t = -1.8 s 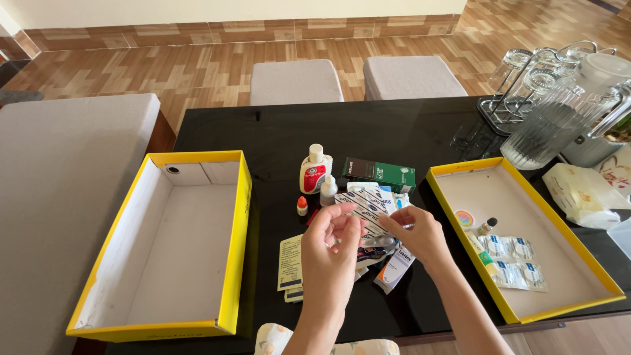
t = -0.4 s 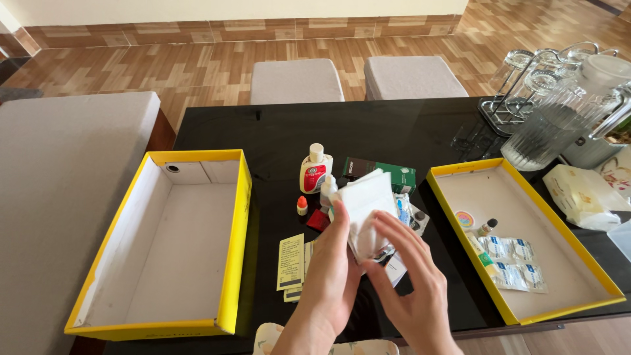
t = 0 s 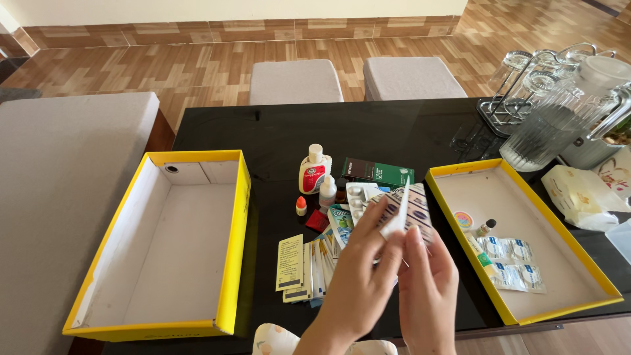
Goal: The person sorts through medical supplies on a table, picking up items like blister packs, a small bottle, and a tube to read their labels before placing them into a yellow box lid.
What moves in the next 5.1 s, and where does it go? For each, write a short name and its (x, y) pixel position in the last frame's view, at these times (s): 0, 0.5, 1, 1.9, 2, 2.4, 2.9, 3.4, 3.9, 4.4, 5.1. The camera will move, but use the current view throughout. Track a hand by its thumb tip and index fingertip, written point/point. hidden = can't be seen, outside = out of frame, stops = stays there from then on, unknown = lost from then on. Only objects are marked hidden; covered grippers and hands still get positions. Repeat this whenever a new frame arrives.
Zilgo printed bandage strip: (406, 215) (401, 219) (399, 219) (398, 221) (402, 220) (426, 218) (408, 224) (395, 214) (462, 171) (464, 174) (462, 188)
white-backed bandage strip: (397, 211) (338, 194) (338, 205) (346, 189) (362, 184) (390, 199) hidden hidden hidden hidden hidden
left hand: (399, 234)/(405, 215) (319, 210)/(336, 199) (326, 219)/(311, 182) (345, 215)/(344, 184) (358, 231)/(346, 179) (405, 251)/(416, 195) (394, 264)/(408, 222) (391, 264)/(392, 217) (387, 247)/(362, 210) (374, 234)/(355, 209) (372, 230)/(360, 214)
right hand: (416, 236)/(404, 220) (421, 241)/(410, 232) (419, 242)/(405, 230) (417, 242)/(406, 231) (420, 241)/(409, 228) (425, 248)/(415, 232) (418, 252)/(398, 232) (408, 243)/(393, 230) (482, 182)/(479, 181) (484, 182)/(486, 179) (468, 185)/(488, 170)

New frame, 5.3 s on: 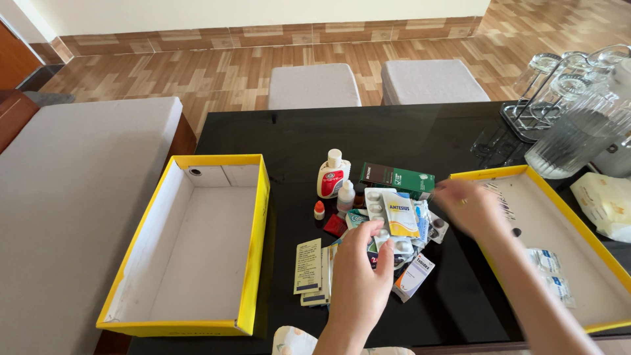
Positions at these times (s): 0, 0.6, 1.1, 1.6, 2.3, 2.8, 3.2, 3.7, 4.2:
white and yellow medicine sachet: (400, 214) (410, 204) (416, 220) (403, 229) (390, 223) stops
left hand: (391, 241)/(379, 225) (388, 242)/(377, 225) (390, 228)/(392, 227) (386, 230)/(388, 229) (368, 224)/(373, 222) stops
right hand: (437, 196)/(446, 187) (416, 210)/(419, 202) (443, 230)/(426, 220) (426, 243)/(411, 234) (417, 255)/(410, 234) (416, 255)/(410, 233) (416, 253)/(410, 234) (418, 250)/(408, 240) (424, 246)/(386, 243)

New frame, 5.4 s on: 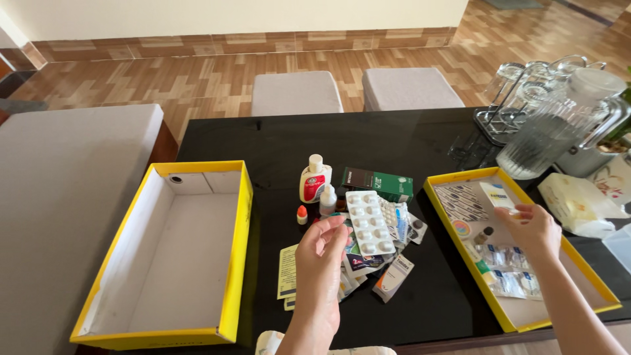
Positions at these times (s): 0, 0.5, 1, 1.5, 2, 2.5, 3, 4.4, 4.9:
silver ten-pill blister pack: (370, 223) (370, 223) (370, 223) (361, 212) (384, 222) (346, 244) (355, 238) (384, 252) (374, 240)
left hand: (343, 228)/(344, 221) (338, 220)/(341, 218) (341, 223)/(344, 219) (339, 225)/(344, 223) (341, 227)/(349, 226) (326, 213)/(350, 221) (352, 229)/(348, 229) (370, 239)/(375, 236) (358, 228)/(363, 224)
right hand: (496, 213)/(519, 209) (490, 214)/(515, 209) (403, 227)/(407, 205) (363, 235)/(371, 225) (427, 219)/(417, 217) (429, 226)/(410, 221) (453, 222)/(427, 208) (426, 239)/(418, 220) (418, 241)/(406, 220)

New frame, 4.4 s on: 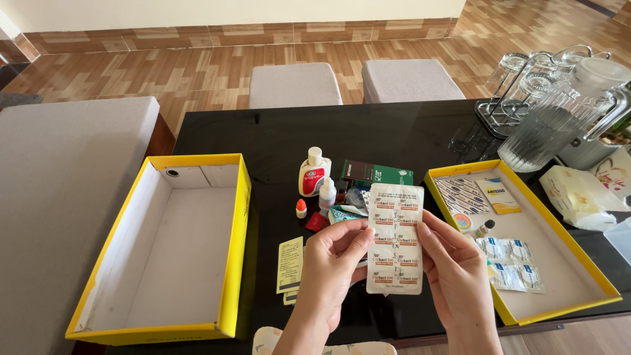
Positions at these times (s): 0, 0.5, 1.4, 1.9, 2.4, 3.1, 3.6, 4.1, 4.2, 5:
silver ten-pill blister pack: (395, 239) (384, 224) (372, 207) (371, 206) (371, 207) (386, 211) (385, 211) (400, 236) stops
left hand: (370, 230)/(375, 228) (359, 219)/(363, 216) (345, 204)/(349, 199) (345, 206)/(348, 198) (347, 205)/(349, 197) (380, 236)/(374, 221) (378, 233)/(370, 224) (377, 232)/(383, 216) (374, 231)/(387, 221) (356, 213)/(361, 208)
right hand: (427, 230)/(419, 211) (419, 232)/(406, 212) (401, 249)/(391, 229) (402, 248)/(389, 231) (402, 247)/(391, 229) (441, 217)/(433, 199) (443, 220)/(436, 200) (447, 217)/(401, 214) (437, 218)/(401, 220) (429, 226)/(407, 222)

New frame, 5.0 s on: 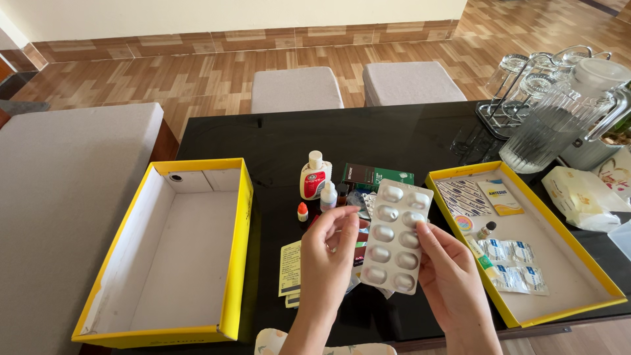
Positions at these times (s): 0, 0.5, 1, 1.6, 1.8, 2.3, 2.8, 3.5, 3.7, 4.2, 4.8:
silver ten-pill blister pack: (396, 237) (397, 274) (362, 203) (373, 186) (380, 182) (389, 179) (388, 179) (383, 181) (380, 181) (378, 181) (399, 187)
left hand: (356, 216)/(361, 211) (378, 233)/(378, 233) (339, 214)/(329, 206) (363, 218)/(353, 199) (367, 219)/(351, 192) (371, 219)/(358, 192) (370, 220)/(359, 194) (368, 219)/(356, 194) (367, 218)/(355, 196) (366, 219)/(357, 199) (384, 224)/(377, 209)
right hand: (429, 228)/(407, 224) (403, 249)/(393, 241) (415, 236)/(425, 212) (403, 235)/(404, 207) (405, 237)/(410, 206) (408, 237)/(414, 206) (407, 238)/(414, 206) (407, 239)/(412, 208) (406, 239)/(411, 208) (405, 239)/(409, 208) (430, 235)/(424, 217)

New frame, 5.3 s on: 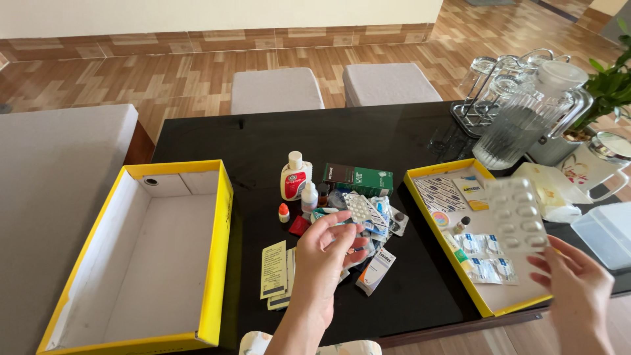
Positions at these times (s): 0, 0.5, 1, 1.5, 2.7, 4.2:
silver ten-pill blister pack: (516, 217) (523, 247) (513, 246) stops
teal and white printed pouch: (340, 237) (340, 237) (340, 237) (340, 237) (360, 199) (347, 204)
left hand: (352, 227)/(352, 217) (347, 228)/(349, 219) (332, 220)/(333, 213) (313, 220)/(314, 210) (331, 213)/(341, 212) (326, 214)/(332, 206)
right hand: (549, 250)/(549, 241) (563, 268)/(561, 264) (549, 265)/(554, 262) (363, 267)/(361, 237) (382, 237)/(377, 227) (398, 246)/(379, 235)

